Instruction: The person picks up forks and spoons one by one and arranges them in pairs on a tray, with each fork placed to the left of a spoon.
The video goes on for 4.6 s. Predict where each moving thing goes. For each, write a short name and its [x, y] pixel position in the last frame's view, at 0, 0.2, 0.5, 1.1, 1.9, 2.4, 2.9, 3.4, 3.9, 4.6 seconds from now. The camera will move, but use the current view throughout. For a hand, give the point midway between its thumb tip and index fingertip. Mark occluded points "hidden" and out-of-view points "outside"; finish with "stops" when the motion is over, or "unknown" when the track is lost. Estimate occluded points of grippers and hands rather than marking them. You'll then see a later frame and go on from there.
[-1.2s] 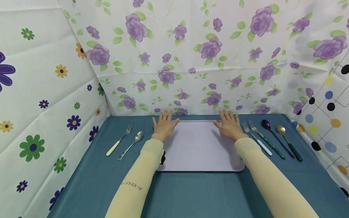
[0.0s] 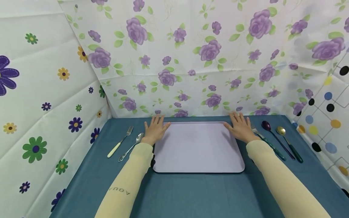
right hand: [223, 118] [225, 118] [227, 118] [235, 118] [242, 120] [247, 121] [250, 123] [252, 127] [253, 131] [255, 134]

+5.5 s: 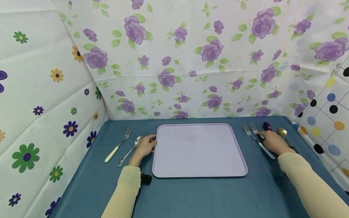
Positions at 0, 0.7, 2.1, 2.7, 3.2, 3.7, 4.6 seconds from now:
green-handled fork: [267, 143] [268, 143] [265, 137] [257, 137] [249, 136] [242, 135] [230, 135]
right hand: [256, 136] [256, 135] [252, 129] [244, 126] [236, 126] [230, 126] [218, 128]

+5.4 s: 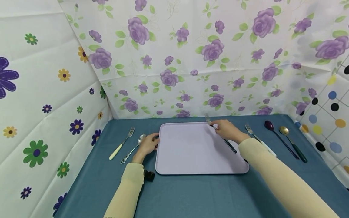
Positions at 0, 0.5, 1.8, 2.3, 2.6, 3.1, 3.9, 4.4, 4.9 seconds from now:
green-handled fork: [221, 135] [214, 136] [198, 138] [194, 140] [190, 142] [185, 143] [178, 146] [173, 148] [171, 148]
right hand: [210, 127] [203, 127] [188, 131] [184, 133] [181, 135] [177, 136] [171, 141] [170, 142] [169, 143]

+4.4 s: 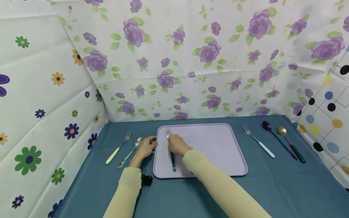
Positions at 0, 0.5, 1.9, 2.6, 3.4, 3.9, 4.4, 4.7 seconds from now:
right hand: [168, 144] [167, 146] [165, 140] [170, 135] [183, 133] [192, 130] [200, 127] [205, 125]

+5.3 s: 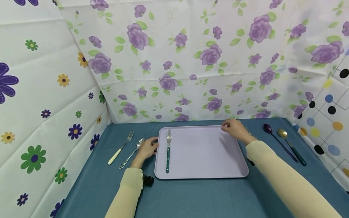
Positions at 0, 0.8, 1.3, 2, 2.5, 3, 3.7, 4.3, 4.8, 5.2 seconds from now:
purple spoon: [281, 143] [281, 143] [281, 143] [281, 143] [281, 143] [281, 143] [279, 143] [278, 143] [277, 143] [274, 141]
right hand: [218, 126] [236, 125] [248, 124] [264, 126] [271, 130] [271, 134] [270, 135] [269, 135] stops

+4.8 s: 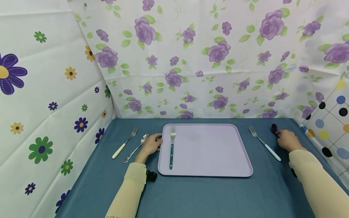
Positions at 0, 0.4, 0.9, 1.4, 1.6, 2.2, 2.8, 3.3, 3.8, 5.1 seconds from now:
purple spoon: [284, 144] [280, 142] [279, 140] [276, 139] [274, 138] [268, 137] [260, 134] [252, 133] [243, 133] [236, 133]
right hand: [275, 135] [273, 133] [271, 132] [269, 130] [267, 130] [261, 128] [253, 126] [245, 125] [236, 125] [229, 125]

